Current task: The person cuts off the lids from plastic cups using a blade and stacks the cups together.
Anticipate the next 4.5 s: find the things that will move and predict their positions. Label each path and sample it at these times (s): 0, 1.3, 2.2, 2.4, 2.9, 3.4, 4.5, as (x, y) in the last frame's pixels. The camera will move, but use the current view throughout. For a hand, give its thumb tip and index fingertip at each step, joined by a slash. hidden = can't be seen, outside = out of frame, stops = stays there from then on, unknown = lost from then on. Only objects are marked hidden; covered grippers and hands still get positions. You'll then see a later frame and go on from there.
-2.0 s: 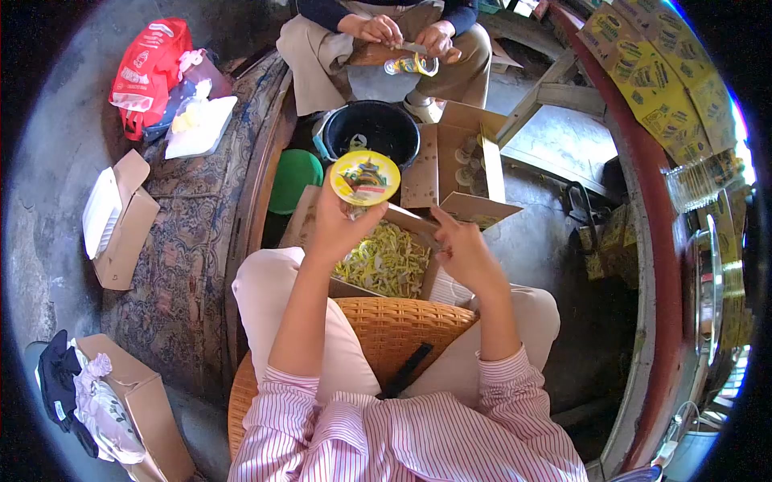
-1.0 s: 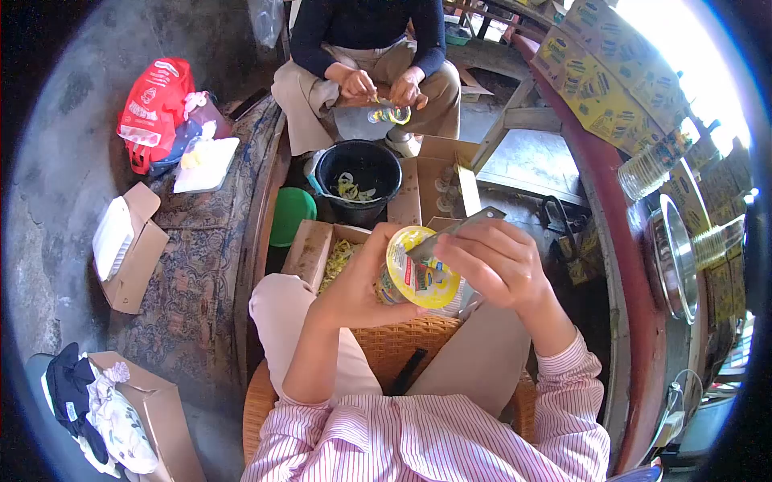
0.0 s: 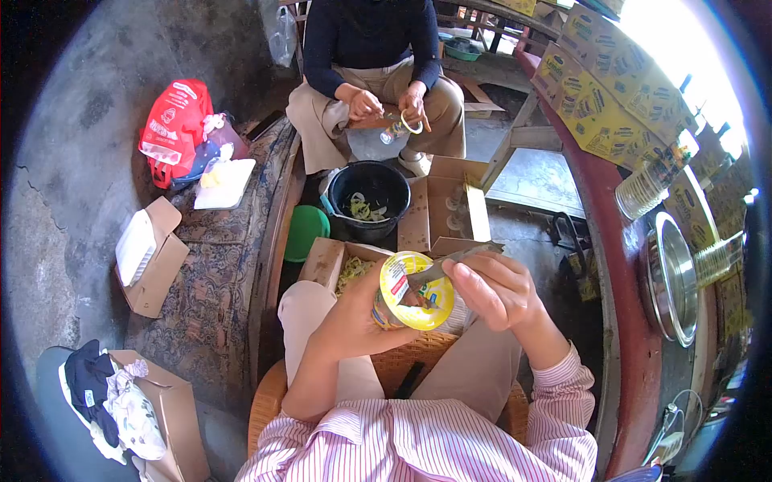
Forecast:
clear printed plastic cup with yellow rim: (409, 294) (422, 271) (431, 312) (432, 300) (427, 274) (430, 309) (411, 321)
flat metal cutter blade: (450, 264) (468, 244) (452, 266) (457, 257) (466, 239) (453, 259) (443, 253)
yellow printed film lid: (416, 290) (428, 260) (438, 286) (439, 275) (445, 261) (437, 289) (438, 295)
left hand: (420, 332)/(413, 265) (415, 305)/(412, 243) (422, 358)/(448, 307) (422, 348)/(445, 288) (437, 313)/(436, 249) (425, 356)/(448, 325) (369, 317)/(419, 357)
right hand: (456, 286)/(455, 262) (469, 265)/(470, 244) (454, 290)/(452, 272) (455, 283)/(460, 262) (466, 260)/(460, 237) (453, 287)/(450, 269) (450, 287)/(444, 271)

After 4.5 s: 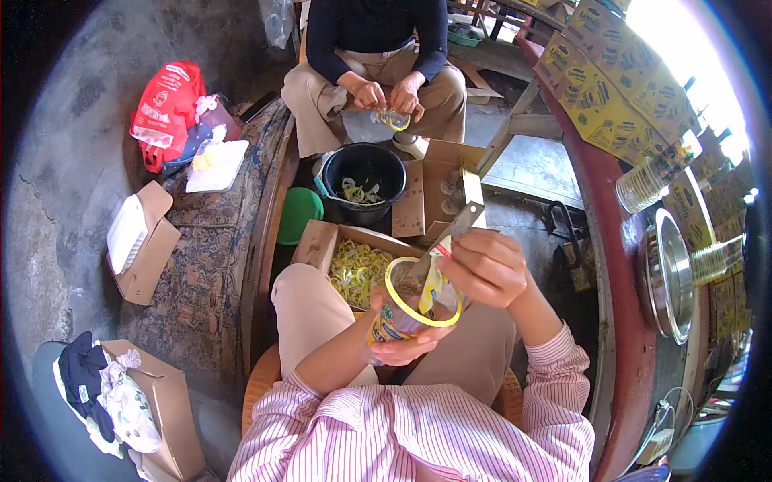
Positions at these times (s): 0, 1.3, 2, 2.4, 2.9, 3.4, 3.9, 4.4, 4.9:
clear printed plastic cup with yellow rim: (410, 308) (376, 242) (372, 227) (370, 241) (356, 174) (366, 177) (368, 184) (352, 163) (416, 121)
left hand: (366, 305)/(419, 346) (400, 267)/(378, 213) (394, 266)/(366, 205) (384, 261)/(358, 208) (359, 196)/(343, 173) (362, 188)/(351, 173) (365, 194)/(354, 184) (354, 174)/(336, 174) (394, 133)/(382, 129)
right hand: (450, 273)/(445, 257) (416, 296)/(407, 273) (417, 291)/(415, 278) (420, 296)/(414, 274) (420, 287)/(417, 265) (414, 280)/(408, 257) stops

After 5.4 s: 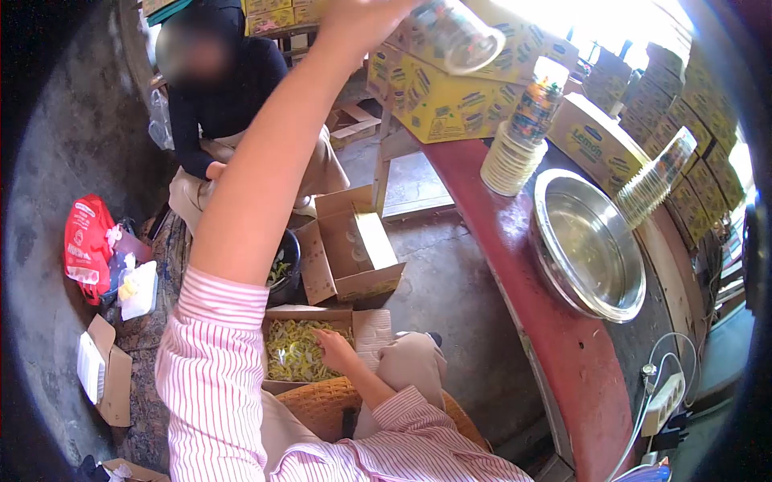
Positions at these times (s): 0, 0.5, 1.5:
clear printed plastic cup with yellow rim: (456, 33) (481, 44) (551, 86)

